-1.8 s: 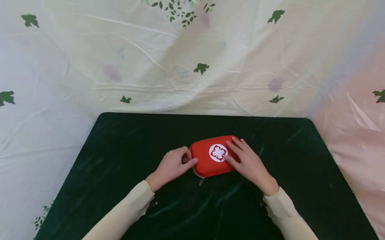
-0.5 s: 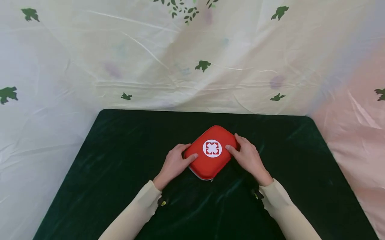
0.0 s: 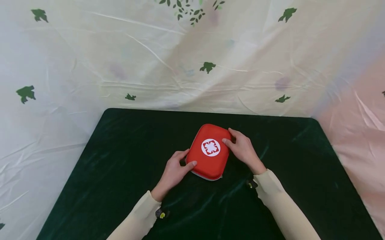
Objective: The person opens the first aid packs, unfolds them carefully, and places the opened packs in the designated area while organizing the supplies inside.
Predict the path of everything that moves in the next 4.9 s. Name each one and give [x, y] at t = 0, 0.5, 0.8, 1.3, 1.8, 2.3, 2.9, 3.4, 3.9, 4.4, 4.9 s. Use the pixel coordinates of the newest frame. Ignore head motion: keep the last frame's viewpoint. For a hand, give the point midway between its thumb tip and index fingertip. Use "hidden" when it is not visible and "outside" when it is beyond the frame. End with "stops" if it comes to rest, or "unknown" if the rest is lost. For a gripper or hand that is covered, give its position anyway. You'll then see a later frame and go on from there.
red first aid case: [209, 151] [207, 151] [208, 152] [209, 155] [209, 155] [210, 153] [212, 151] [217, 154] [225, 153] [227, 154] [227, 155]
left hand: [193, 155] [194, 157] [194, 160] [195, 162] [191, 153] [194, 148] [197, 140] [208, 140] [201, 152] [199, 155] unknown
right hand: [227, 134] [221, 130] [219, 130] [219, 133] [218, 140] [216, 153] [211, 160] [222, 156] [249, 152] [259, 152] [259, 158]

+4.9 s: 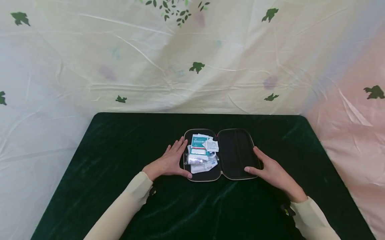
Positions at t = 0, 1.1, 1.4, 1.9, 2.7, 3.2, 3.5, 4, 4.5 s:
small white sachet: [212, 147] [212, 147] [212, 147] [212, 145] [214, 145] [216, 145] [220, 146] [231, 150] [242, 155]
right hand: [250, 157] [226, 138] [220, 139] [216, 143] [218, 141] [222, 141] [226, 142] [237, 145] [248, 149]

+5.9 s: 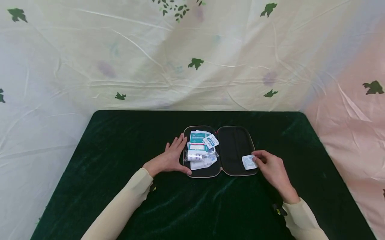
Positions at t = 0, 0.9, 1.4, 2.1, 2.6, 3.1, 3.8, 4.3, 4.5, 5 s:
small white sachet: [249, 162] [243, 166] [239, 167] [237, 167] [234, 165] stops
small sachet with blue label: [211, 141] [211, 141] [211, 141] [211, 141] [211, 141] [211, 141] [211, 141] [211, 141] [210, 142] [218, 147]
right hand: [254, 155] [247, 159] [244, 160] [243, 160] [240, 158] [238, 157] [221, 138] [212, 139] [212, 139] [219, 140]

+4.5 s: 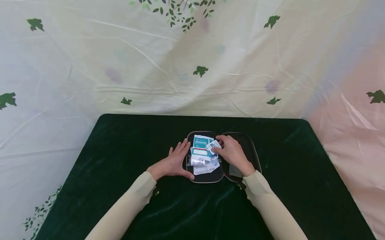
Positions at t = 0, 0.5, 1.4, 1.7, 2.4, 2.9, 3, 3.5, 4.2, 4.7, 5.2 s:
small sachet with blue label: [214, 147] [220, 151] [239, 151] [245, 155] [250, 161] [247, 163] [247, 163] [243, 162] [239, 164] [236, 167] [234, 167]
right hand: [215, 143] [222, 145] [243, 147] [249, 151] [254, 158] [252, 160] [251, 160] [249, 159] [244, 159] [241, 160] [241, 161]

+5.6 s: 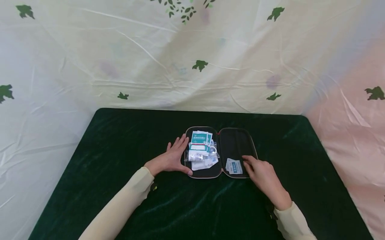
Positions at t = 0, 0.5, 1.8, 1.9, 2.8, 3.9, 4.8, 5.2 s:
large teal and white packet: [199, 143] [199, 143] [200, 144] [201, 144] [206, 143] [232, 142] [251, 142] [250, 144]
right hand: [244, 160] [240, 153] [210, 140] [210, 140] [213, 139] [240, 138] [259, 141] [258, 142]

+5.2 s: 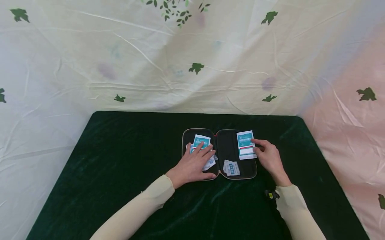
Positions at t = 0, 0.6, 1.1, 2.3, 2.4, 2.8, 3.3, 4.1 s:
large teal and white packet: [246, 145] [239, 147] [234, 147] [228, 147] stops
right hand: [254, 143] [246, 144] [241, 144] [238, 143] [238, 143] [236, 143] [229, 144] [215, 146]

